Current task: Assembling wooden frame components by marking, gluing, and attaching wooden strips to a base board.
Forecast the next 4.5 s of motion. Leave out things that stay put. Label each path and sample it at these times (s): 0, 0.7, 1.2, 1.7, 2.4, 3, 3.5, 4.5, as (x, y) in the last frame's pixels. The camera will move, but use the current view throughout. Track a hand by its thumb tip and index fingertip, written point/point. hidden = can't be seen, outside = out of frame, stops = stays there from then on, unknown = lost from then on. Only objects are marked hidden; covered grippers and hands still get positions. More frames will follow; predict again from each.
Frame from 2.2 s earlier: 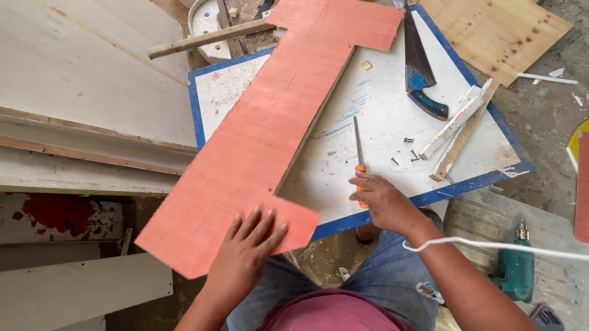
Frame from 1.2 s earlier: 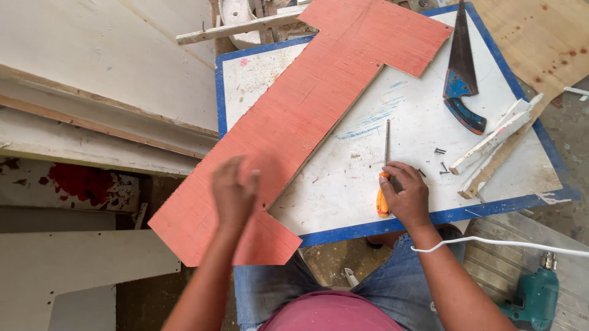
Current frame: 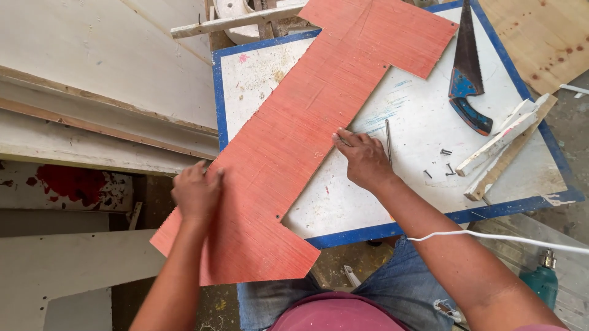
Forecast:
red-faced plywood panel: (296, 131) (298, 129) (296, 114) (317, 89) (318, 95) (328, 114) (322, 116) (320, 116)
left hand: (220, 172)/(203, 164) (178, 247)/(134, 262) (189, 250)/(163, 263) (192, 170)/(179, 159) (311, 140)/(322, 146) (312, 151)/(316, 163) (312, 152)/(316, 155) (311, 149)/(310, 162)
right hand: (353, 158)/(335, 144) (348, 121)/(358, 118) (338, 108)/(347, 109) (352, 122)/(359, 115) (345, 131)/(343, 128) (294, 174)/(295, 147) (425, 85)/(458, 74) (330, 171)/(334, 140)

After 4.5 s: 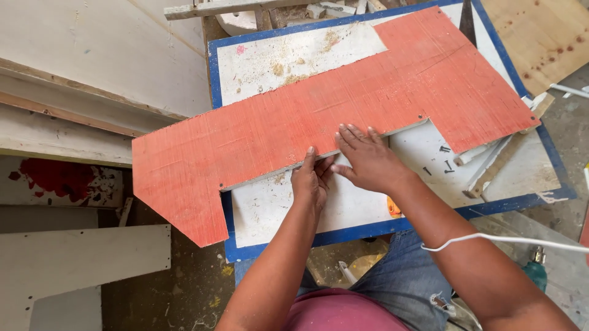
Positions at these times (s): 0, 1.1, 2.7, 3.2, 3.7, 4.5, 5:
red-faced plywood panel: (322, 112) (321, 112) (468, 43) (362, 47) (239, 66) (282, 67) (337, 79)
orange-handled screwdriver: (393, 204) (393, 204) (393, 204) hidden hidden (479, 180) (541, 168)
left hand: (313, 146)/(312, 159) (313, 146)/(312, 158) (373, 132)/(333, 88) (321, 112)/(303, 130) (233, 136)/(219, 159) (271, 154)/(257, 157) (324, 147)/(305, 151)
right hand: (333, 169)/(337, 137) (420, 200)/(417, 184) outside (464, 9)/(453, 2) (486, 125)/(485, 113) (462, 172)/(476, 151) (518, 177)/(534, 163)

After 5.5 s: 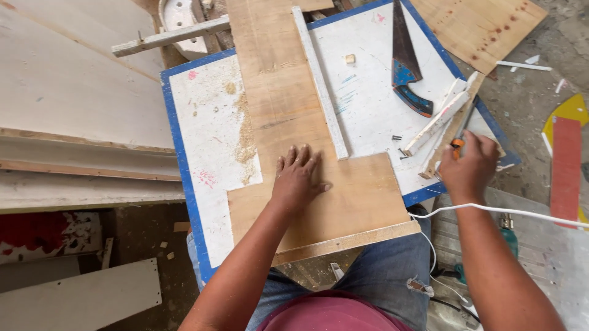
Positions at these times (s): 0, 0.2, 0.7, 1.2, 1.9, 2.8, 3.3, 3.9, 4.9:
red-faced plywood panel: (279, 92) (281, 94) (280, 92) (281, 93) (280, 96) (279, 73) (278, 41) (291, 71) (254, 79)
short white wooden strip: (436, 123) (436, 123) (436, 123) (436, 123) (436, 123) (436, 123) (436, 123) (453, 108) (354, 151)
left hand: (329, 183)/(318, 150) (334, 184)/(320, 157) (329, 186)/(320, 160) (292, 266)/(293, 244) (272, 253)/(293, 262) (250, 255)/(255, 259) (216, 209)/(213, 217) (193, 221)/(198, 226) (240, 220)/(246, 224)
right hand: (450, 148)/(463, 133) (418, 141)/(420, 128) (395, 145)/(391, 134) (392, 144)/(391, 132) (330, 141)/(341, 129) (330, 132)/(328, 113) (291, 139)/(310, 112) (406, 130)/(422, 116) (360, 158)/(354, 139)

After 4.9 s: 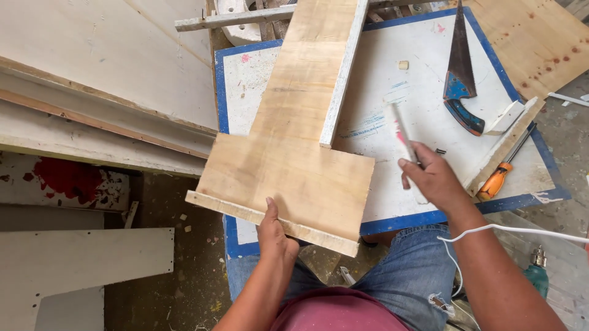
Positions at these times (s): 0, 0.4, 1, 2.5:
red-faced plywood panel: (308, 69) (319, 73) (354, 90) (385, 103)
short white wooden strip: (407, 152) (401, 162) (519, 146) (445, 146)
left hand: (271, 204)/(273, 209) (267, 206)/(261, 213) (224, 211)/(224, 213) (248, 192)/(241, 222)
right hand: (404, 161)/(400, 143) (397, 165)/(395, 151) (502, 133)/(495, 137) (430, 166)/(440, 150)

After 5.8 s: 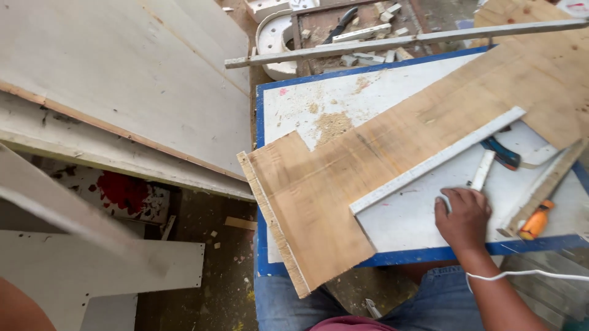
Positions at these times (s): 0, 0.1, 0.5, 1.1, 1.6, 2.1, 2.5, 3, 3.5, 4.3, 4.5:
red-faced plywood panel: (405, 129) (405, 129) (405, 129) (405, 129) (405, 129) (405, 129) (398, 139) (377, 169) (361, 208) (359, 214) (357, 207)
long white wooden strip: hidden (54, 193) (253, 171) (310, 211) (331, 231) (354, 226) (332, 218) (327, 208) (326, 207) (315, 212) (298, 216)
right hand: (441, 201)/(442, 193) (439, 203)/(439, 194) (436, 204)/(437, 197) (417, 210)/(418, 183) (465, 250)/(459, 227) (515, 239)/(515, 217) (514, 243)/(520, 224) (519, 221)/(520, 201) (437, 185)/(429, 170) (336, 215)/(323, 196) (346, 209)/(337, 193)

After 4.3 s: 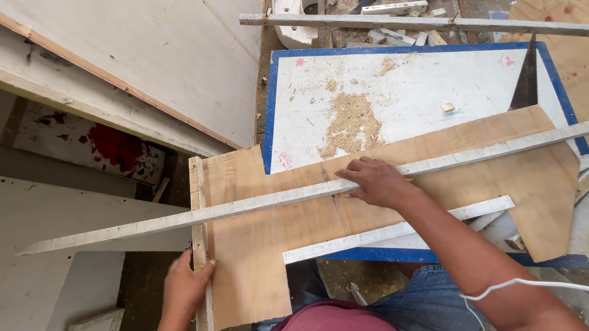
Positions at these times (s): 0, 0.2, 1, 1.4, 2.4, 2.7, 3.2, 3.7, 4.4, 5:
red-faced plywood panel: (373, 198) (374, 190) (374, 190) (374, 190) (375, 192) (362, 211) (364, 216) stops
long white wooden strip: (327, 188) (309, 190) (379, 156) (391, 154) (376, 160) (393, 142) (412, 157) (425, 158) (426, 162) (429, 164)
left hand: (211, 261)/(191, 249) (210, 243)/(185, 227) (309, 180)/(302, 171) (306, 182)/(304, 166) (215, 231)/(194, 237) (190, 236)/(187, 239) (232, 185)/(221, 170) (249, 181)/(249, 181) (252, 182)/(248, 189) (253, 182)/(252, 188)
right hand: (349, 195)/(338, 174) (360, 190)/(353, 173) (500, 133)/(501, 117) (385, 171)/(381, 149) (381, 169)/(384, 155) (415, 148)/(413, 134) (442, 168)/(441, 151) (459, 165)/(457, 149) (460, 166)/(450, 151) (459, 172)/(452, 154)

